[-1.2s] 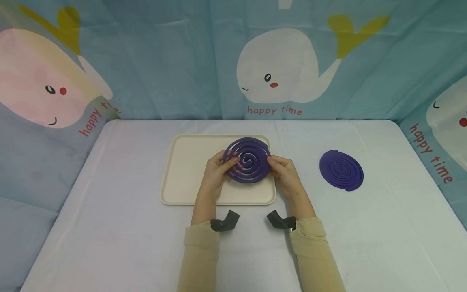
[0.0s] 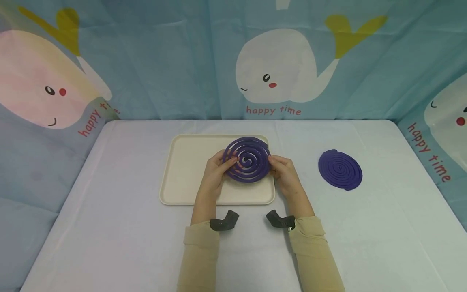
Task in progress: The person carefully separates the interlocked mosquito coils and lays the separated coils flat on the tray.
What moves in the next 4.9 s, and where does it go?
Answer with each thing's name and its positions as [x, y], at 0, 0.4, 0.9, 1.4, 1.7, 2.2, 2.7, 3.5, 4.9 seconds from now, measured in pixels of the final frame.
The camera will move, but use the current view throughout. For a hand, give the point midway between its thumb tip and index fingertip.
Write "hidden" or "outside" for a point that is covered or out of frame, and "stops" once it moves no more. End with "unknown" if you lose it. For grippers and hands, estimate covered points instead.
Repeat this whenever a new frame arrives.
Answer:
purple spiral mosquito coil: [245, 158] [232, 151] [213, 147] [203, 148] stops
purple spiral mosquito coil: [249, 161] [251, 159] [252, 158] [252, 155] [253, 153] [250, 149] [246, 145] [244, 148] [247, 150]
left hand: [230, 156] [218, 151] [198, 148] [191, 152] [193, 153] [193, 154] [192, 154] [195, 155] [183, 150]
right hand: [263, 159] [265, 157] [265, 156] [263, 155] [260, 155] [259, 154] [256, 151] [257, 151] [265, 145]

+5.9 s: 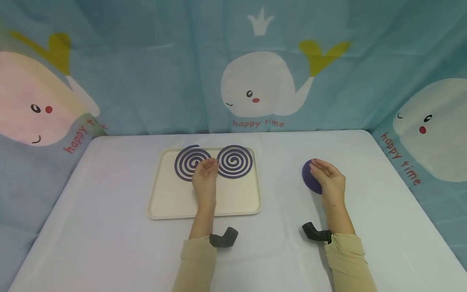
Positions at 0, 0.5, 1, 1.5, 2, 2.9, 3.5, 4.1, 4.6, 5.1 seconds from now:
purple spiral mosquito coil: [312, 177] [312, 177] [312, 177] [324, 177] [327, 184] [298, 171] [254, 169] [255, 167] stops
purple spiral mosquito coil: [313, 178] [313, 178] [313, 178] [325, 177] [328, 184] [299, 171] [256, 169] stops
left hand: [211, 163] [276, 177] [298, 177] [303, 176] [312, 185] [281, 172] [243, 165] stops
right hand: [311, 165] [331, 168] [340, 169] [339, 173] [334, 175] [304, 169] [258, 169] stops

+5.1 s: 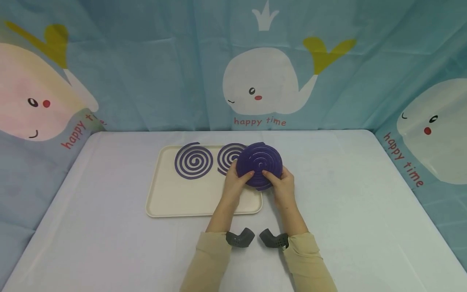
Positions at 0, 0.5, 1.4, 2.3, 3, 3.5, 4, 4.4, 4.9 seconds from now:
purple spiral mosquito coil: [259, 165] [261, 165] [259, 168] [259, 170] [255, 171] [253, 170] [250, 170] stops
purple spiral mosquito coil: [260, 165] [262, 165] [260, 168] [260, 170] [257, 171] [255, 170] [251, 170] stops
left hand: [245, 166] [248, 165] [247, 166] [247, 167] [245, 168] [242, 166] [238, 165] [235, 165] [235, 163]

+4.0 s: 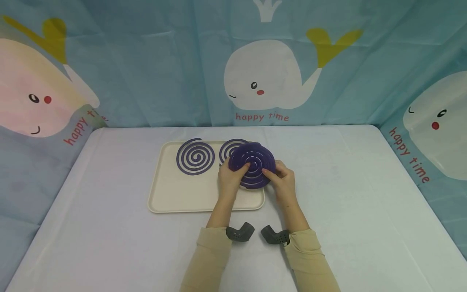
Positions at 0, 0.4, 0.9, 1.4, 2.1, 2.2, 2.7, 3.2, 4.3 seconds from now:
purple spiral mosquito coil: [252, 165] [250, 166] [250, 164] [258, 158] stops
purple spiral mosquito coil: [253, 165] [251, 166] [251, 164] [260, 158] stops
right hand: [259, 166] [260, 163] [263, 164] [272, 161] stops

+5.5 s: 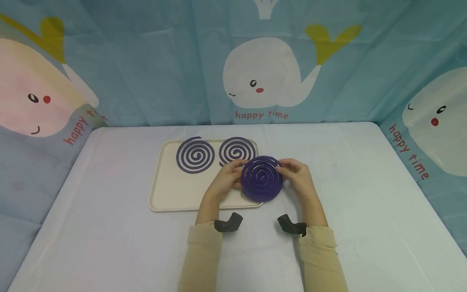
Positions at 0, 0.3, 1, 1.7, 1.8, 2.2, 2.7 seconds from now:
purple spiral mosquito coil: [261, 179] [261, 180] [263, 181] [234, 178] [228, 179] [202, 187] [195, 186]
purple spiral mosquito coil: [263, 178] [262, 178] [267, 178] [267, 176] [266, 177] [251, 184] [252, 184]
left hand: [246, 168] [247, 166] [251, 172] [223, 166] [216, 167] [190, 174] [180, 175]
right hand: [273, 167] [270, 173] [272, 171] [273, 171] [270, 172] [256, 175] [258, 170]

